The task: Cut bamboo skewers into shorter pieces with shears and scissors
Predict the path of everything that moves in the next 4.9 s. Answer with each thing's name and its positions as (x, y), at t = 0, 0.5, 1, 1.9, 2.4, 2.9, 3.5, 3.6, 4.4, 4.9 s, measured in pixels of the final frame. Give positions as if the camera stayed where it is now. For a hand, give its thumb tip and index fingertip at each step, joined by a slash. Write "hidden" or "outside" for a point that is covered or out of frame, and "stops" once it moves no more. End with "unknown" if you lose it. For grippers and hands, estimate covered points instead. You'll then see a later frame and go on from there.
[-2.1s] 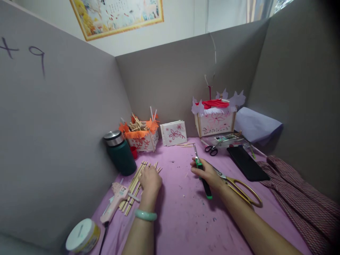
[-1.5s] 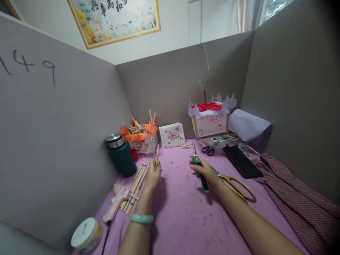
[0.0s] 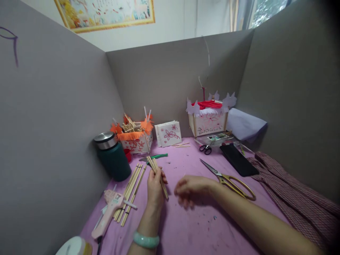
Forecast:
large gold-handled scissors: (226, 179) (223, 178) (222, 181) (193, 181) stops
bunch of short bamboo skewers: (158, 176) (165, 178) (168, 184) (169, 188) (169, 189) (167, 190) (163, 187) stops
left hand: (162, 167)/(161, 169) (169, 168)/(169, 169) (174, 173)/(171, 171) (173, 173)/(171, 172) (174, 174)/(170, 171) (171, 171)/(170, 174) (169, 169)/(168, 177) stops
right hand: (179, 185)/(178, 187) (208, 172)/(206, 171) (225, 186)/(222, 179) (197, 185)/(189, 175) (198, 183)/(191, 174) (196, 185)/(190, 176) stops

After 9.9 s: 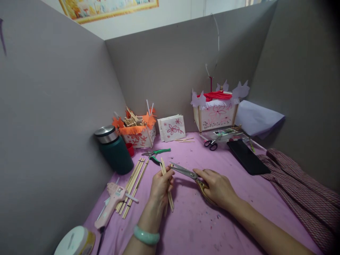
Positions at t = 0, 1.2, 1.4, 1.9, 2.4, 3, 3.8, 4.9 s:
large gold-handled scissors: (198, 178) (197, 169) (197, 171) stops
bunch of short bamboo skewers: (167, 184) (174, 178) (175, 178) (172, 176) (172, 177) (174, 178) stops
left hand: (176, 170)/(173, 168) (182, 162)/(179, 166) (183, 162)/(180, 165) (182, 162)/(180, 171) (182, 163)/(179, 171) (183, 163)/(181, 170) (182, 163)/(182, 173) (183, 164)/(179, 173)
right hand: (200, 180)/(193, 171) (200, 173)/(194, 163) (200, 174)/(195, 162) (199, 175)/(194, 162) stops

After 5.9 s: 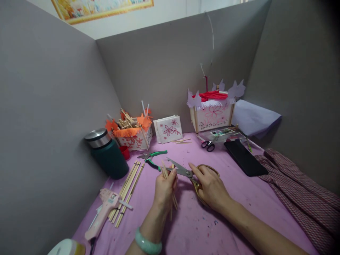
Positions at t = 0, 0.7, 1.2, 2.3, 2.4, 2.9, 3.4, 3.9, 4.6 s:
large gold-handled scissors: (193, 176) (193, 176) (193, 176) (197, 172) (198, 171) (202, 172) (194, 177) (195, 175) (198, 173)
left hand: (178, 168)/(176, 179) (177, 167)/(175, 179) (177, 167)/(174, 178) (178, 170)/(178, 169) (178, 170)/(177, 166) (176, 169)/(175, 165) (176, 168)/(175, 177) (176, 166)/(177, 175) (180, 173)/(179, 167)
right hand: (197, 180)/(190, 165) (196, 179)/(190, 164) (196, 181)/(189, 165) (200, 177)/(195, 161) (202, 176)/(196, 161) (202, 178)/(200, 174) (198, 181)/(190, 167) (199, 177)/(192, 167) (200, 176)/(194, 164)

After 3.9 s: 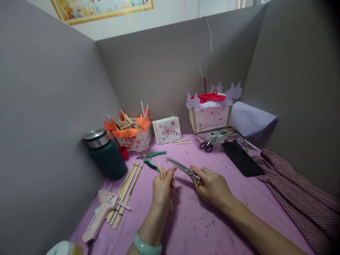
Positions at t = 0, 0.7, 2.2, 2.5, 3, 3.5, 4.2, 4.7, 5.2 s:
bunch of short bamboo skewers: (166, 186) (174, 190) (171, 190) (169, 192) (168, 191) stops
left hand: (174, 166)/(176, 176) (178, 173)/(178, 168) (176, 170)/(175, 173) (174, 170)/(172, 172) unknown

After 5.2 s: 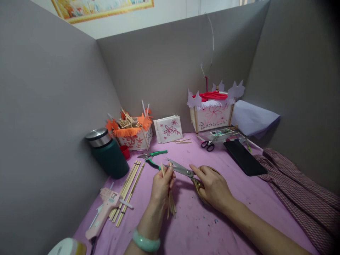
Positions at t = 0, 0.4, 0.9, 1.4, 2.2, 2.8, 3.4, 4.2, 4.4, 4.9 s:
left hand: (174, 166)/(174, 176) (175, 166)/(172, 177) (174, 166)/(171, 176) (174, 169)/(174, 176) (175, 168)/(173, 177) (176, 169)/(175, 173) (175, 169)/(174, 178) (173, 167)/(173, 170) (173, 167)/(173, 174) (172, 168)/(174, 169)
right hand: (198, 179)/(190, 166) (197, 180)/(190, 167) (198, 179)/(190, 169) (197, 179)/(190, 167) (198, 179)/(191, 170) (198, 180)/(190, 173) (198, 179)/(192, 173) (197, 180)/(190, 175) (197, 180)/(189, 174) (195, 181)/(189, 178)

